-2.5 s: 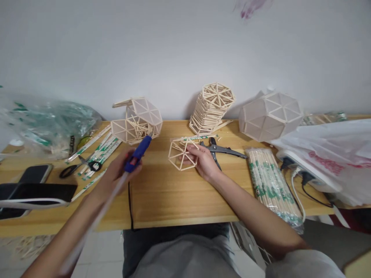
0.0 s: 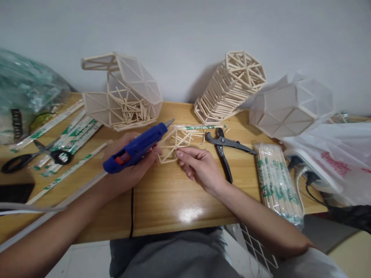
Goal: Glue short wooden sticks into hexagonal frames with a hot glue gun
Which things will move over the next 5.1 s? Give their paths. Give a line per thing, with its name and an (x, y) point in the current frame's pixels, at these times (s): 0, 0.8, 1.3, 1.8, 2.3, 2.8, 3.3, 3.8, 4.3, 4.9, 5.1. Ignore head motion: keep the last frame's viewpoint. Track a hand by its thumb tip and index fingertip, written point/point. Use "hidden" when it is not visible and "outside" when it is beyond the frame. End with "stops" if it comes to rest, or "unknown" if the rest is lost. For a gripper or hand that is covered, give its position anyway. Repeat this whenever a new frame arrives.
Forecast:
blue hot glue gun: hidden (128, 140) (111, 130) (112, 129) (110, 129) (139, 141) (137, 138) stops
hexagonal wooden stick frame: (173, 146) (172, 142) (167, 135) (167, 134) (166, 134) (175, 162) (188, 146) (191, 145) stops
right hand: (175, 153)/(174, 153) (191, 140)/(194, 145) (186, 148)/(186, 142) (175, 157)/(174, 164) (201, 134)/(203, 142) (176, 164)/(173, 157) (185, 146)/(190, 140) (186, 146)/(190, 137) (185, 147)/(188, 139) stops

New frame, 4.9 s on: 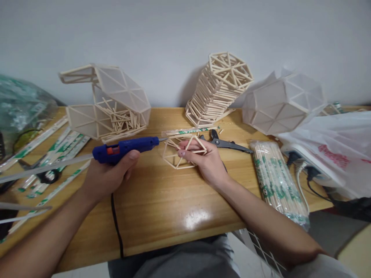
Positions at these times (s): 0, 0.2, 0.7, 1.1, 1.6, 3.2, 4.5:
blue hot glue gun: (124, 150) (124, 150) (126, 149) (128, 151) (133, 155) (122, 153) (125, 152)
hexagonal wooden stick frame: (184, 151) (184, 152) (186, 150) (185, 151) (185, 151) (189, 146) (191, 145)
left hand: (139, 149)/(126, 173) (139, 150)/(126, 173) (138, 150)/(126, 173) (141, 155)/(126, 175) (144, 158)/(132, 167) (137, 153)/(130, 169) (137, 153)/(123, 173)
right hand: (176, 154)/(179, 145) (175, 155)/(179, 146) (177, 152)/(181, 144) (176, 154)/(179, 144) (177, 152)/(179, 149) (187, 143)/(193, 140) (190, 141)/(194, 136)

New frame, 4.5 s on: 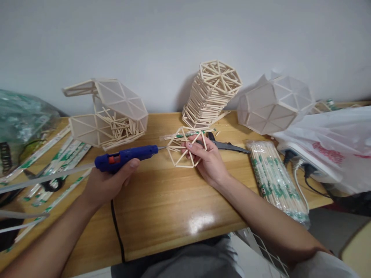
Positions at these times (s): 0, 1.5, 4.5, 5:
blue hot glue gun: (125, 158) (135, 163) hidden hidden
left hand: (137, 159)/(124, 178) (147, 164)/(133, 173) unknown
right hand: (186, 144)/(190, 140) (180, 149)/(188, 147) (187, 140)/(194, 142) (187, 142)/(194, 143)

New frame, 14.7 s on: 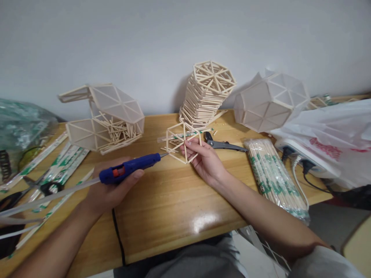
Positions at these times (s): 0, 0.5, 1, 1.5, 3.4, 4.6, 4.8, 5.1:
blue hot glue gun: (129, 168) (129, 167) (128, 166) (132, 169) (132, 167) (120, 157) (121, 158) (126, 160)
hexagonal wooden stick frame: (184, 143) (184, 143) (184, 143) (184, 144) (183, 145) (168, 167) (166, 172) (165, 179)
left hand: (142, 168)/(128, 181) (141, 169)/(130, 179) (140, 167)/(129, 180) (143, 169)/(129, 181) (143, 168)/(130, 178) (140, 161)/(134, 161) (141, 162)/(133, 163) (146, 164)/(137, 166)
right hand: (184, 142)/(187, 142) (184, 142)/(188, 143) (184, 142)/(188, 144) (184, 142)/(188, 143) (183, 144)/(187, 144) (169, 167)/(170, 163) (165, 175)/(167, 169) (162, 182)/(164, 176)

